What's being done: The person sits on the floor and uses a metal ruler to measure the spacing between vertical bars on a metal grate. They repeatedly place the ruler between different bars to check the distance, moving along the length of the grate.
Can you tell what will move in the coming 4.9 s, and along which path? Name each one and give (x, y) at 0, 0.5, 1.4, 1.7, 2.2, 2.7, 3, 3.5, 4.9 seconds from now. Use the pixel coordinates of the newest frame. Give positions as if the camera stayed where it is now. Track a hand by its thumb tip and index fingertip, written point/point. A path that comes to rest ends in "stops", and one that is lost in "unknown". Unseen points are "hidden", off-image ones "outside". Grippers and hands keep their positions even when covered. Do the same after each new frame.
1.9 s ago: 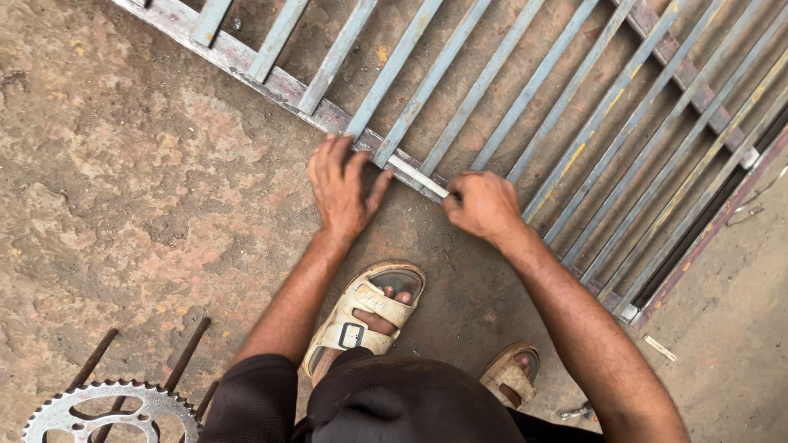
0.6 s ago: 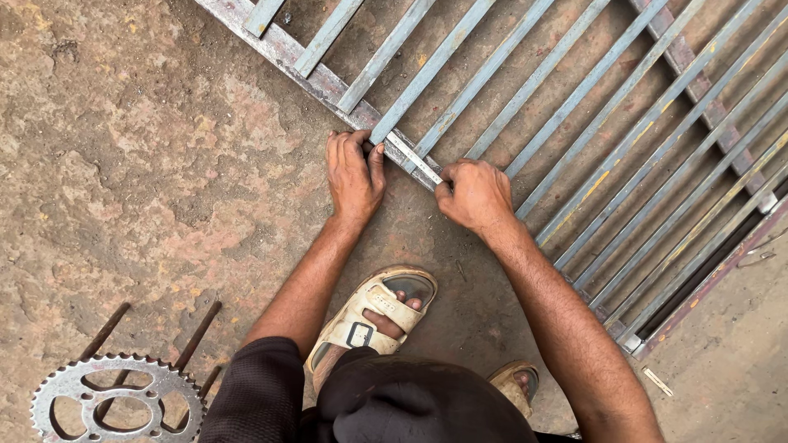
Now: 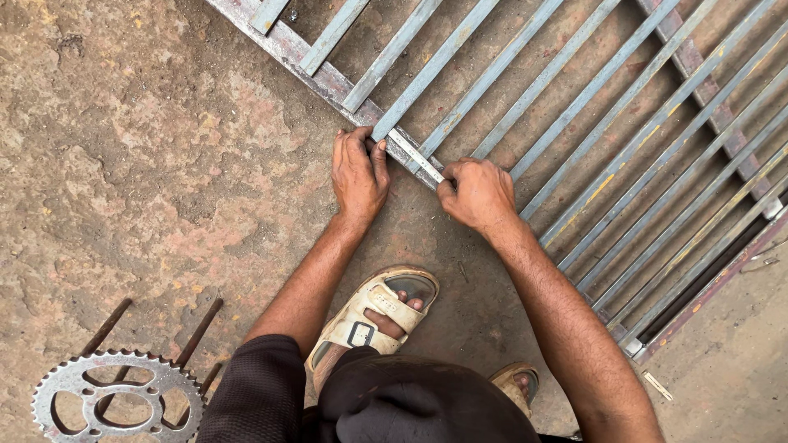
metal ruler: (421, 161) (421, 159) (428, 154) (416, 143) (398, 136) (401, 139) (399, 137) (397, 136) (453, 93)
left hand: (384, 143)/(370, 130) (383, 143)/(369, 131) (375, 128)/(340, 105) (359, 110)/(342, 100) (349, 109)/(334, 99) (348, 111)/(332, 96) (348, 111)/(332, 96) (347, 109)/(331, 95) (322, 99)/(293, 76)
right hand: (445, 186)/(446, 180) (447, 186)/(446, 181) (455, 181)/(452, 179) (443, 170)/(442, 166) (418, 158)/(420, 154) (414, 154)/(418, 150) (413, 153)/(417, 149) (411, 152)/(413, 147) (479, 132)/(491, 120)

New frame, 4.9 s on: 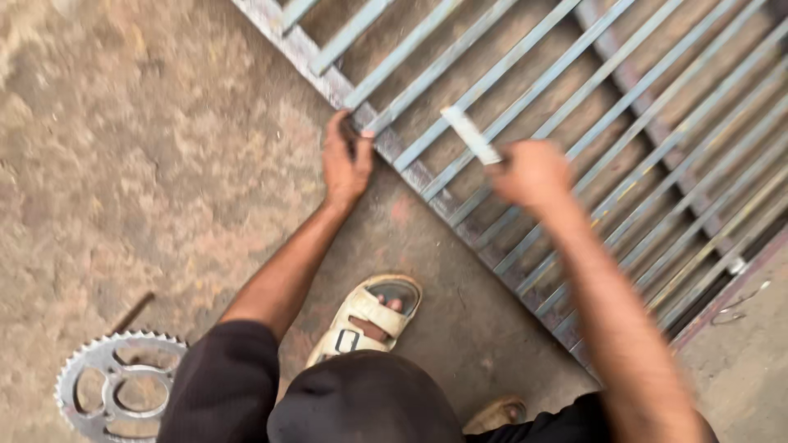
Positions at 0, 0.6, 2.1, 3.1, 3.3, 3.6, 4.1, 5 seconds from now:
metal ruler: (474, 138) (427, 127) (390, 141) (389, 141) (389, 142) (388, 141) (387, 141) (381, 114)
left hand: (366, 130)/(345, 109) (354, 108)/(342, 97) (349, 106)/(334, 91) (348, 107)/(334, 90) (348, 107)/(335, 91) (349, 107)/(336, 91) (348, 107)/(335, 92) (317, 72)/(300, 56)
right hand: (494, 171)/(503, 163) (447, 155)/(445, 145) (400, 150)/(400, 146) (400, 152)/(400, 148) (400, 153)/(400, 149) (399, 152)/(400, 150) (399, 153)/(400, 150) (391, 123)/(391, 119)

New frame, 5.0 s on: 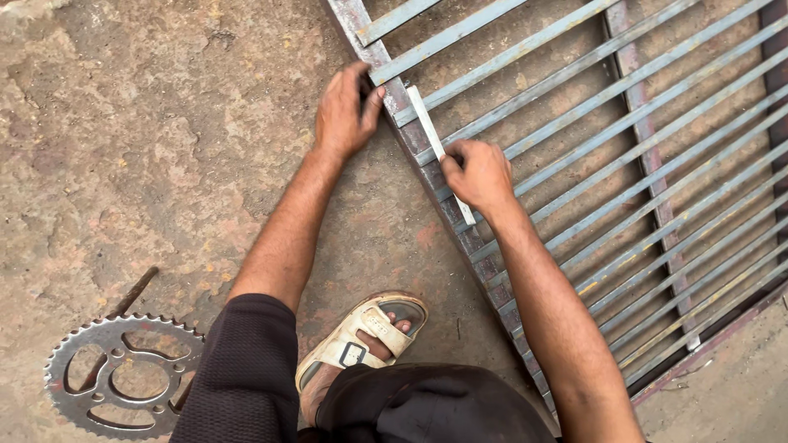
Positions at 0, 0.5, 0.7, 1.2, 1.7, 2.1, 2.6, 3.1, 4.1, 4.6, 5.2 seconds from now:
metal ruler: (437, 148) (419, 135) (420, 137) (417, 135) (416, 136) (416, 136) (416, 137) (417, 136) (437, 131) (412, 111) (397, 96)
left hand: (381, 91)/(368, 71) (378, 88)/(370, 68) (379, 87)/(372, 67) (378, 82)/(368, 65) (379, 86)/(371, 69) (379, 83)/(371, 66) (380, 84)/(370, 67) (379, 84)/(370, 66) (374, 65)/(352, 33) (357, 44)/(346, 29) (352, 42)/(343, 19)
right hand: (446, 159)/(444, 154) (428, 147)/(428, 142) (429, 147)/(428, 142) (425, 144)/(424, 140) (426, 147)/(425, 142) (425, 147)/(425, 143) (425, 147)/(424, 144) (424, 147)/(424, 144) (448, 140)/(444, 136) (425, 120)/(420, 117) (405, 105)/(405, 100)

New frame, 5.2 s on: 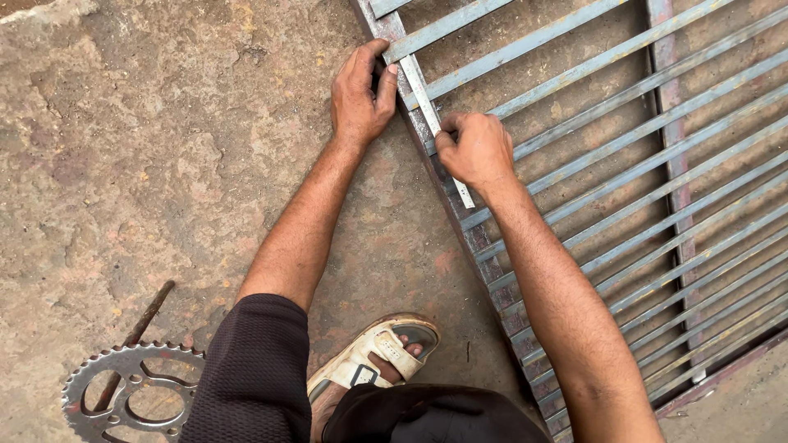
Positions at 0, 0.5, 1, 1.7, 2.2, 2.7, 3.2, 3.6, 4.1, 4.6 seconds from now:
metal ruler: (433, 126) (430, 122) (430, 121) (429, 120) (429, 120) (429, 121) (430, 120) (433, 120) (645, 199) outside
left hand: (391, 66)/(384, 42) (389, 62)/(384, 37) (390, 60)/(383, 35) (391, 59)/(382, 33) (392, 59)/(383, 35) (390, 59)/(383, 35) (392, 58)/(384, 34) (391, 59)/(384, 33) (395, 58)/(356, 6) (562, 287)/(581, 246)

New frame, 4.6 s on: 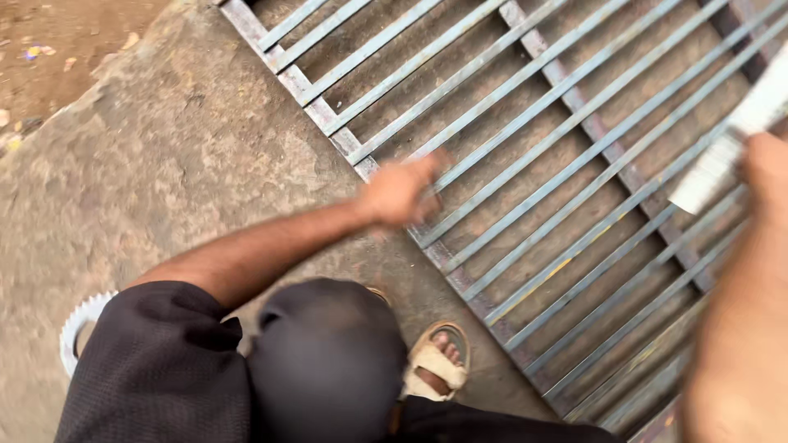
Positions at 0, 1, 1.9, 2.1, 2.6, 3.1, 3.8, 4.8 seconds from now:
metal ruler: (733, 141) (622, 130) (576, 82) (563, 72) (551, 71) (541, 58) (470, 85) (282, 53)
blue-gray flat metal bar: (293, 22) (293, 22) outside outside outside outside outside outside
left hand: (433, 199)/(438, 160) (348, 33)/(331, 7) outside outside outside outside outside (252, 30)/(244, 19)
right hand: (723, 123)/(737, 111) (618, 146)/(632, 143) (591, 99)/(599, 103) (573, 95)/(583, 100) (561, 98)/(573, 97) (551, 82)/(562, 80) (483, 105)/(491, 99) (290, 62)/(295, 63)

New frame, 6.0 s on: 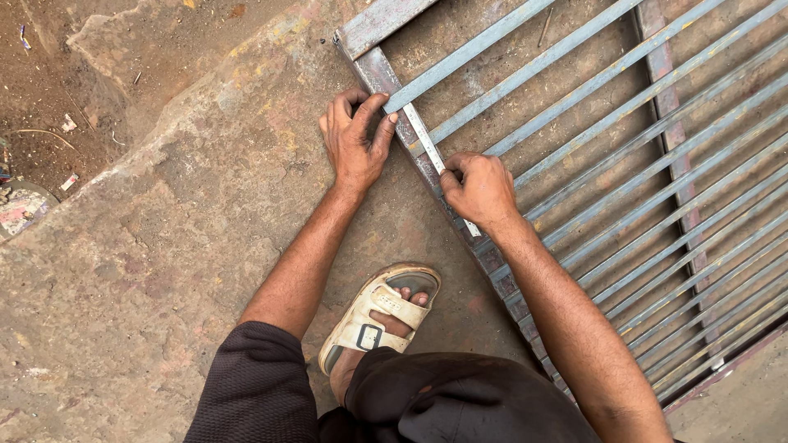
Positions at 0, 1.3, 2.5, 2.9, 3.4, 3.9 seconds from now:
metal ruler: (435, 158) (430, 119) (410, 100) (509, 90) outside hidden
blue-gray flat metal bar: (468, 52) (486, 36) (481, 34) (484, 37) (613, 159) (613, 159)
left hand: (397, 119)/(386, 98) (395, 119)/(384, 97) (397, 120)/(385, 98) (399, 122)/(384, 95) (724, 257)/(746, 208) outside
right hand: (446, 176)/(446, 170) (447, 137)/(442, 130) (423, 120)/(423, 115) (525, 120)/(528, 107) outside outside

